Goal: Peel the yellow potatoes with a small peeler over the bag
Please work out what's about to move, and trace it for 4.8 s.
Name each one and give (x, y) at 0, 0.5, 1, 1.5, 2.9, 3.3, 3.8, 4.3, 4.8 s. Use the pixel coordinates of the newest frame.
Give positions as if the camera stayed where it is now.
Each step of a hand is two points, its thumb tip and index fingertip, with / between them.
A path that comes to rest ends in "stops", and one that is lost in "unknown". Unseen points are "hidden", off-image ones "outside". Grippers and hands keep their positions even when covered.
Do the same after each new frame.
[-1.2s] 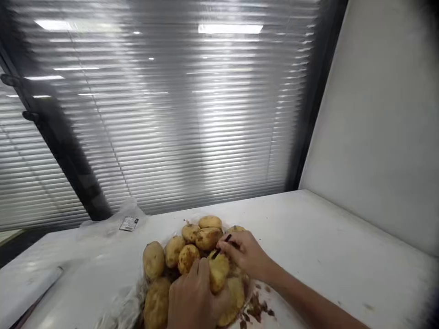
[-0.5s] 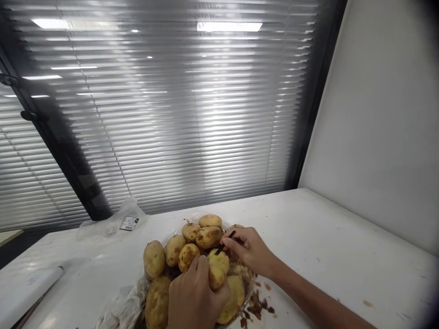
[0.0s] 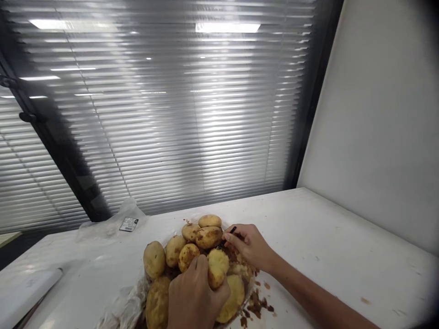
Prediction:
small metal peeler: (228, 237) (231, 235) (231, 238) (230, 239) (221, 250) (225, 238) (225, 239) (227, 239) (228, 246)

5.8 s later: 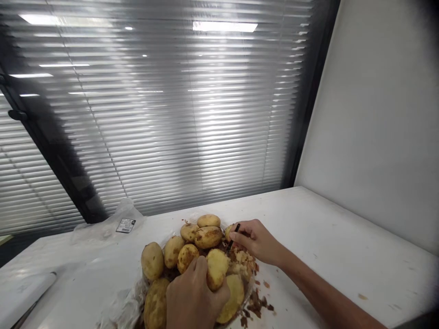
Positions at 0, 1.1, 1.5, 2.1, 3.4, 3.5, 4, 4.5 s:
small metal peeler: (233, 236) (224, 243) (222, 242) (224, 239) (220, 242) (224, 239) (223, 239) (226, 236)
right hand: (227, 234)/(231, 248) (221, 240)/(218, 247) (221, 240)/(218, 247) (223, 242)/(218, 249) (219, 241)/(213, 246) (220, 240)/(214, 246) (221, 238)/(217, 245) (224, 235)/(221, 242)

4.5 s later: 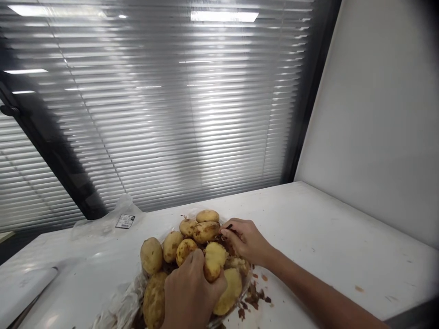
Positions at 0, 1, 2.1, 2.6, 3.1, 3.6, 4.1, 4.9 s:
partly peeled yellow potato: (214, 260) (213, 263) (213, 262) (213, 262) (201, 248) (209, 255) (210, 259) (208, 261)
small metal peeler: (224, 232) (225, 242) (223, 238) (224, 234) (232, 216) (244, 218) (224, 243) (228, 233)
left hand: (210, 271)/(204, 274) (209, 270)/(204, 273) (209, 270)/(204, 273) (208, 270)/(203, 273) (199, 251)/(183, 265) (202, 257)/(182, 264) (206, 267)/(199, 270) (205, 270)/(196, 273)
right hand: (222, 231)/(219, 238) (223, 234)/(224, 244) (220, 234)/(219, 242) (220, 235)/(217, 242) (232, 212)/(229, 221) (247, 209)/(241, 219) (219, 237)/(222, 248) (224, 228)/(225, 240)

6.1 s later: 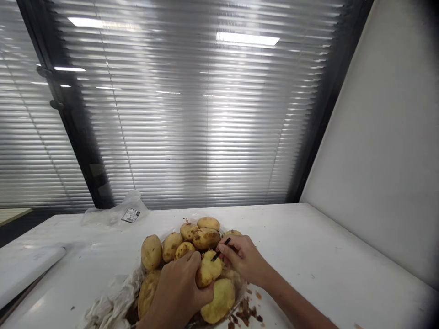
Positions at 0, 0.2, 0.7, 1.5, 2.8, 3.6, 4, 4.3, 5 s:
small metal peeler: (221, 249) (224, 245) (224, 243) (227, 241) (219, 251) (223, 243) (217, 250) (217, 249) (220, 241)

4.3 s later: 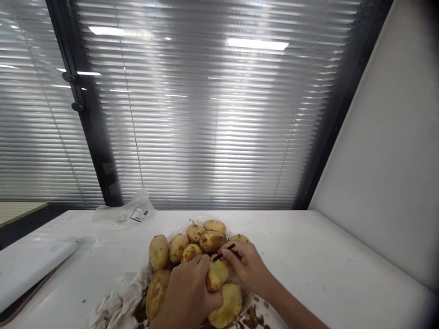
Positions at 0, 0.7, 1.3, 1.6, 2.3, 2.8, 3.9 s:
right hand: (223, 245)/(220, 256) (226, 242)/(223, 252) (226, 247)/(226, 259) (227, 248)/(227, 261) (231, 248)/(233, 262) (228, 249)/(229, 260) (225, 246)/(223, 256)

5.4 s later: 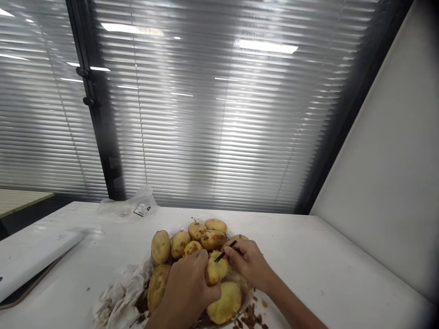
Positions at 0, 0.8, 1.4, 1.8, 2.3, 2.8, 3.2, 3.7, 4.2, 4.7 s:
partly peeled yellow potato: (217, 268) (216, 268) (215, 266) (214, 268) (215, 267) (213, 252) (219, 259) (218, 264) stops
small metal peeler: (226, 251) (229, 249) (228, 247) (225, 253) (236, 239) (246, 235) (255, 234) (236, 249) stops
left hand: (207, 283)/(205, 275) (207, 282)/(204, 276) (207, 281)/(204, 277) (206, 282)/(204, 276) (208, 281)/(204, 275) (210, 252)/(195, 262) (213, 256)/(199, 263) (213, 271)/(204, 271) stops
right hand: (227, 245)/(224, 256) (229, 243)/(227, 254) (228, 244)/(224, 253) (225, 249)/(221, 258) (235, 235)/(231, 242) (248, 232)/(241, 237) (259, 228)/(249, 234) (235, 242)/(232, 255) stops

